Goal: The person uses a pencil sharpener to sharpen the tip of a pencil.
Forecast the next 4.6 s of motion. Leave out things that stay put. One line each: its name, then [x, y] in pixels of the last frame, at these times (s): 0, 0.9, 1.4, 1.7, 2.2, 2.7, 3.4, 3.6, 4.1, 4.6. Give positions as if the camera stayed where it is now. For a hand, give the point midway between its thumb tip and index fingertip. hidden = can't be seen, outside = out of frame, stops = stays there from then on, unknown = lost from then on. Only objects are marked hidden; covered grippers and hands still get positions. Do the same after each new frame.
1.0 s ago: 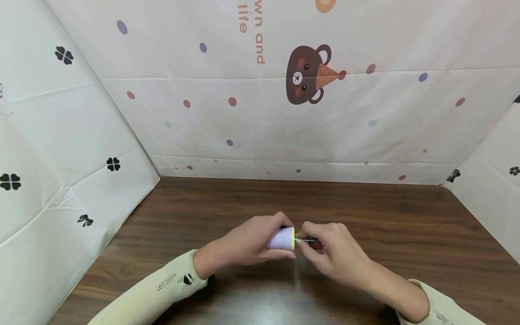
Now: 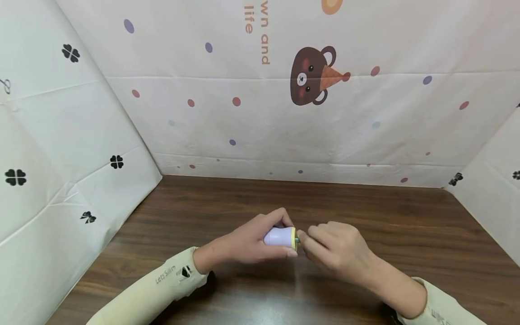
lavender pencil sharpener with yellow rim: [280, 237] [283, 243] [288, 246] [279, 237] [279, 247] [292, 250] [281, 238] [279, 253] [280, 245] [296, 249]
teal pencil: [298, 240] [309, 244] [301, 245] [297, 238] [295, 248] [297, 245] [299, 241] [296, 252] [298, 250] hidden
right hand: [304, 241] [300, 250] [303, 254] [305, 242] [306, 244] [306, 257] [306, 244] [307, 248] [306, 251] [309, 258]

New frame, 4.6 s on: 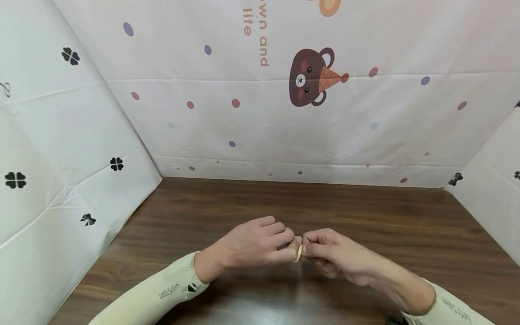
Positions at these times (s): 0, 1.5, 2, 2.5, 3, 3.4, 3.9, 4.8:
lavender pencil sharpener with yellow rim: [296, 250] [278, 257] [280, 247] [290, 255] [286, 249] [280, 253] stops
teal pencil: hidden [297, 255] [298, 252] [305, 250] [310, 248] [312, 252] [299, 256] [308, 252]
left hand: [294, 247] [292, 253] [294, 260] [294, 252] [295, 251] [292, 255] stops
right hand: [309, 259] [308, 251] [299, 260] [305, 265] [304, 260] [308, 248] [303, 259] [297, 263]

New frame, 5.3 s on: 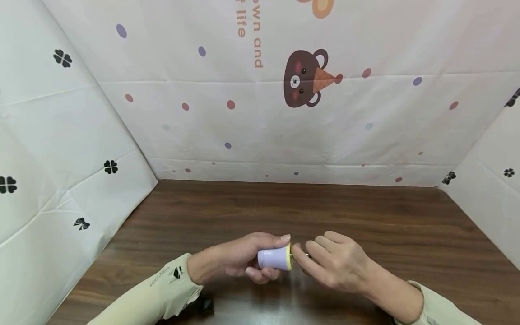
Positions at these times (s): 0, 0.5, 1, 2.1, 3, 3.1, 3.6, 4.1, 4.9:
lavender pencil sharpener with yellow rim: [275, 257] [276, 251] [287, 253] [287, 252] [276, 243] [279, 248] [278, 244] [277, 244] [275, 238]
teal pencil: [307, 255] [294, 258] hidden hidden [296, 245] [298, 246] [305, 243] [296, 247] [296, 239]
right hand: [303, 251] [297, 267] [303, 270] [308, 267] [308, 243] [303, 257] [298, 250] [305, 247] [302, 238]

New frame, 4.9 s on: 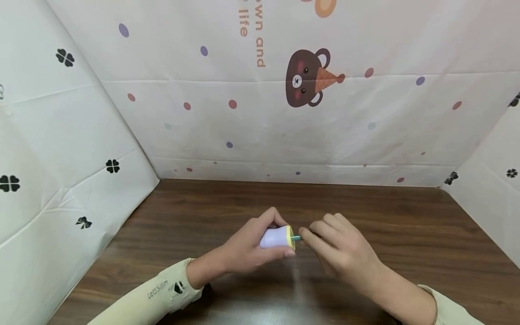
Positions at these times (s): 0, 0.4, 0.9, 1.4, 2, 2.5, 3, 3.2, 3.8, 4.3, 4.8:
lavender pencil sharpener with yellow rim: [277, 237] [280, 246] [286, 260] [277, 238] [283, 255] [281, 246] [279, 249] [285, 260] [276, 238] [278, 251] [276, 244]
teal pencil: [297, 238] [298, 248] [303, 258] [298, 238] [301, 255] [307, 245] [299, 250] [301, 259] [296, 237] [305, 252] [307, 244]
left hand: [292, 245] [294, 255] [297, 266] [291, 246] [296, 263] [294, 252] [295, 259] [298, 266] [290, 247] [291, 261] [291, 251]
right hand: [304, 238] [308, 248] [307, 267] [305, 237] [305, 268] [301, 251] [304, 255] [306, 271] [303, 240] [299, 265] [302, 249]

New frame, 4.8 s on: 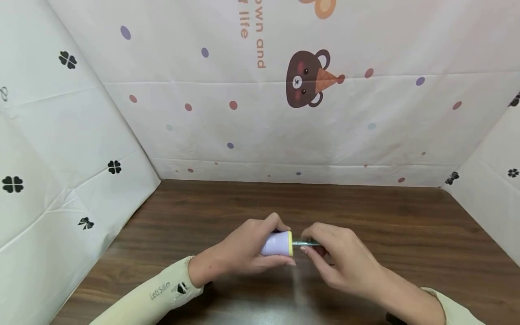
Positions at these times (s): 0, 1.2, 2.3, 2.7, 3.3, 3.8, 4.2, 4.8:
lavender pencil sharpener with yellow rim: [277, 244] [279, 250] [283, 252] [278, 239] [281, 251] [280, 245] [279, 246] [284, 258]
teal pencil: [308, 244] [310, 250] [302, 252] [299, 238] [299, 252] [313, 245] [301, 247] [302, 259]
left hand: [292, 251] [291, 256] [295, 259] [293, 247] [294, 261] [294, 251] [294, 254] [295, 265]
right hand: [303, 249] [301, 261] [305, 264] [307, 239] [303, 263] [302, 252] [309, 246] [308, 268]

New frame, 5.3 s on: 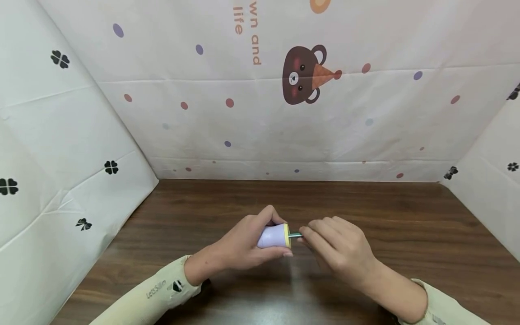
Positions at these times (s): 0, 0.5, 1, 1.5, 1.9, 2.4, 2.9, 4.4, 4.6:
lavender pencil sharpener with yellow rim: [274, 237] [277, 245] [277, 242] [276, 242] [278, 248] [274, 237] [280, 249] [271, 236] [270, 238]
teal pencil: [297, 235] [297, 245] [309, 241] [298, 243] [297, 246] [302, 235] [297, 248] [301, 234] [296, 240]
left hand: [289, 244] [292, 254] [291, 248] [291, 251] [290, 254] [288, 244] [291, 254] [285, 243] [284, 246]
right hand: [302, 238] [301, 255] [299, 247] [303, 249] [303, 257] [306, 237] [312, 259] [302, 241] [309, 235]

